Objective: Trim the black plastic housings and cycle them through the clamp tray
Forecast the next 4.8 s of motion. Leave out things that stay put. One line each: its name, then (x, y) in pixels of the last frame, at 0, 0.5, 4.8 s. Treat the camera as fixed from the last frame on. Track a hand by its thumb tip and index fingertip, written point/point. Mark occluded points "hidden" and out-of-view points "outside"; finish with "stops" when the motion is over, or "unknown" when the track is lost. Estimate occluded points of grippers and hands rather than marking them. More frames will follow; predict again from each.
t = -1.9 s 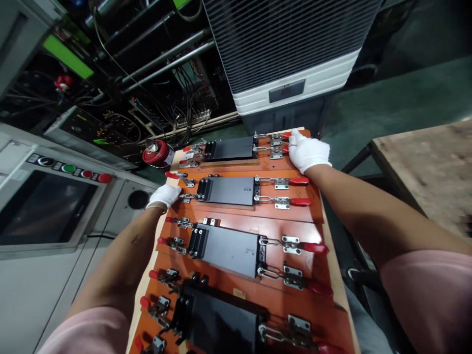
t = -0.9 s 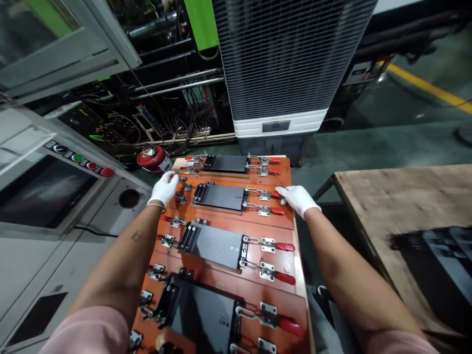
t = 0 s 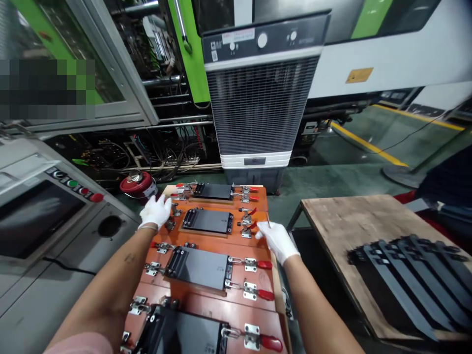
left hand: (173, 199)/(170, 195) (211, 230)/(216, 214) unknown
right hand: (259, 223)/(260, 236) (284, 264)/(282, 273) unknown

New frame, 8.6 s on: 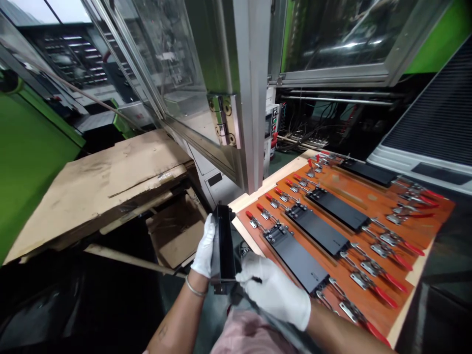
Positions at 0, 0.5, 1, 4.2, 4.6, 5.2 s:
black plastic housing: hidden (217, 238) (214, 239) hidden (237, 257) (242, 261)
thin metal trimming tool: (235, 280) (238, 260) (238, 259) (240, 291) (247, 279) (255, 242)
right hand: (246, 274)/(243, 284) (246, 272)/(241, 277) (246, 273)/(239, 274) (257, 292)/(255, 308) (260, 278)/(262, 296) (266, 245)/(271, 260)

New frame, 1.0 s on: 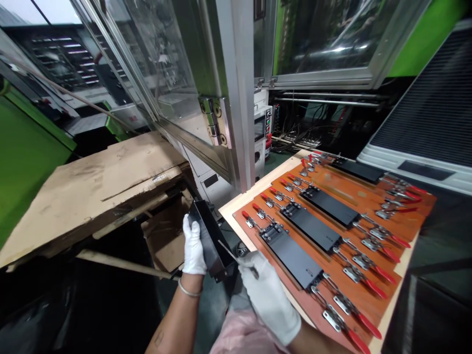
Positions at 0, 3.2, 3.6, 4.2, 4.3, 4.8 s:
black plastic housing: (211, 239) hidden (233, 256) (238, 260) (239, 264) (246, 272)
thin metal trimming tool: (235, 258) (236, 289) (243, 277) (250, 241) (253, 230) (239, 220)
right hand: (242, 271)/(235, 272) (253, 289)/(251, 305) (256, 275)/(257, 293) (261, 243)/(267, 257) (262, 233)/(269, 247) (242, 229)/(239, 239)

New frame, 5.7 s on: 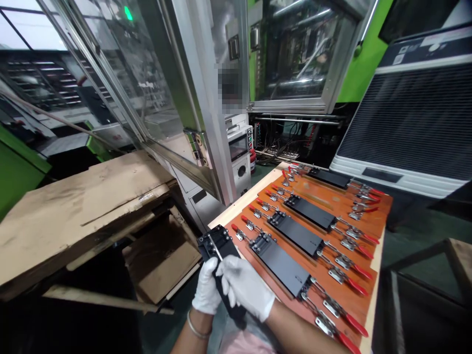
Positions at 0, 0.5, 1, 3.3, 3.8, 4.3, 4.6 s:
thin metal trimming tool: (218, 253) (215, 254) (217, 251) hidden (219, 250) (229, 241) (227, 240)
left hand: (219, 261)/(224, 278) (213, 258)/(221, 270) (215, 257)/(219, 262) (212, 263)/(214, 255) (213, 263)/(218, 255) stops

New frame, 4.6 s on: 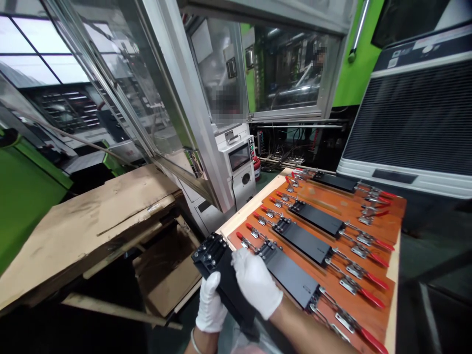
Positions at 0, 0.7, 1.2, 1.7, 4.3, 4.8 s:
black plastic housing: (225, 278) (211, 265) (205, 263) (203, 261) hidden hidden
thin metal trimming tool: (229, 246) (246, 245) (240, 275) (242, 273) (245, 286) (247, 290)
left hand: (219, 272)/(222, 261) (190, 259)/(199, 248) (174, 255)/(190, 230) (174, 255)/(190, 231) unknown
right hand: (236, 253)/(232, 261) (256, 251)/(248, 257) (254, 283)/(246, 296) (257, 282)/(251, 298) (253, 294)/(244, 298) (256, 296)/(249, 305)

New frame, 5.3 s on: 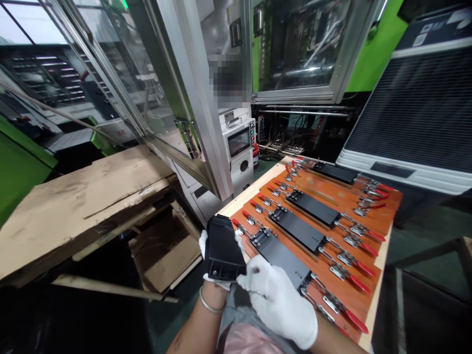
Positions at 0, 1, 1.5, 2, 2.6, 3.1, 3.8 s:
black plastic housing: (223, 249) (223, 246) (209, 241) (210, 244) (209, 244) (210, 248) hidden
thin metal trimming tool: (229, 280) (225, 288) (226, 302) (223, 296) (222, 291) (238, 257) (248, 271)
left hand: (210, 230)/(230, 227) (207, 225)/(225, 230) (204, 223)/(211, 226) (204, 227)/(214, 231) (203, 226)/(216, 229) (195, 228)/(213, 226) unknown
right hand: (251, 279)/(241, 288) (249, 288)/(239, 298) (249, 293)/(248, 304) (253, 291)/(234, 298) (248, 285)/(230, 290) (252, 262)/(243, 259) (262, 278)/(250, 277)

